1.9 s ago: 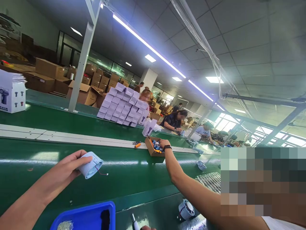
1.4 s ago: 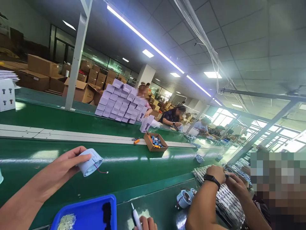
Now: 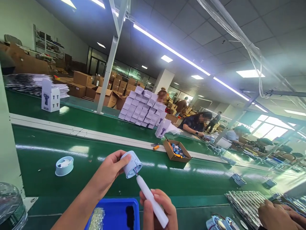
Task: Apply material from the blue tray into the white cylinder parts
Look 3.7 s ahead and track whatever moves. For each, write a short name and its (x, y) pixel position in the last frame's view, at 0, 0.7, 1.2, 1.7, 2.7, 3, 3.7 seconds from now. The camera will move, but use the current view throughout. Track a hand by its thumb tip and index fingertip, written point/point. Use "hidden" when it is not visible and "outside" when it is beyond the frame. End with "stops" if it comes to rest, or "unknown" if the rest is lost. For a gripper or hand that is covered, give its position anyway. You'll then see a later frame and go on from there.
white pen-shaped applicator tool: (152, 201) hidden hidden (138, 199) outside outside outside
bluish-white cylinder part: (131, 164) (126, 171) (133, 171) (140, 171) (121, 177) stops
bluish-white cylinder part: (64, 166) (64, 166) (64, 166) (64, 166) (64, 166) (89, 171) (109, 160)
left hand: (133, 156)/(131, 161) (131, 153)/(124, 167) unknown

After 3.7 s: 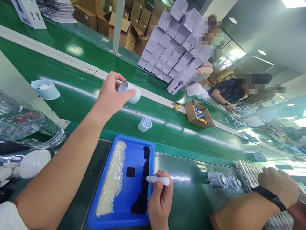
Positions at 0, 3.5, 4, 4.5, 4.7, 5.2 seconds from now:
white pen-shaped applicator tool: (158, 180) (164, 142) (157, 157) (149, 173) (144, 167) (143, 166)
bluish-white cylinder part: (130, 93) hidden (154, 126) stops
bluish-white cylinder part: (45, 89) (45, 89) (45, 89) (102, 108) (105, 108) (108, 110)
right hand: (159, 183)/(157, 174) (270, 200)/(256, 191) unknown

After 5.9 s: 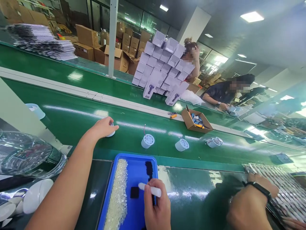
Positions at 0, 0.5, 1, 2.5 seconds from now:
white pen-shaped applicator tool: (150, 189) (157, 160) (151, 163) (175, 164)
bluish-white cylinder part: (110, 130) (113, 128) (116, 128) (156, 128)
left hand: (118, 127)/(113, 123) (116, 130)/(112, 126) (118, 127)/(114, 125) (158, 117)/(153, 126)
right hand: (148, 186)/(146, 186) (157, 159)/(155, 158) (149, 161)/(149, 163) (210, 162)/(205, 158)

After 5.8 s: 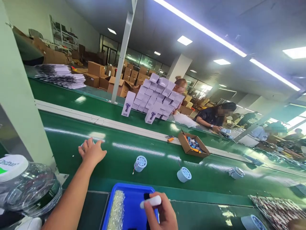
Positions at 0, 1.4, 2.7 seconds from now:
white pen-shaped applicator tool: (151, 202) (155, 192) (154, 192)
bluish-white cylinder part: (95, 142) (125, 143) (126, 144)
left hand: (104, 150)/(102, 144) (127, 135)/(125, 138) (129, 136)/(126, 140)
right hand: (147, 201)/(149, 197) (156, 192)/(153, 191) (154, 191)/(152, 189)

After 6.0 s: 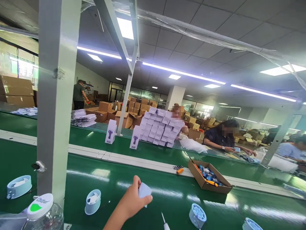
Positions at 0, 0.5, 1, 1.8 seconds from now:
bluish-white cylinder part: (144, 191) (145, 202) stops
bluish-white cylinder part: (93, 201) (93, 201) (125, 184) (134, 176)
left hand: (149, 196)/(142, 188) (130, 192)/(129, 180) (129, 182)/(127, 178) (132, 167)/(134, 167)

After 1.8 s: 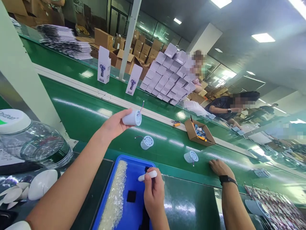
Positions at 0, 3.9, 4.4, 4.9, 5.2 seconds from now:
white pen-shaped applicator tool: (147, 176) (159, 194) (141, 175) (143, 175) (140, 175)
bluish-white cylinder part: (132, 118) (130, 149) stops
left hand: (132, 109)/(134, 110) (101, 130)/(101, 124) (131, 126)/(124, 131) (133, 116)/(130, 124) (132, 117)/(126, 125)
right hand: (148, 174)/(145, 174) (155, 192)/(156, 188) (142, 175)/(139, 173) (142, 174)/(141, 173) (140, 174)/(139, 172)

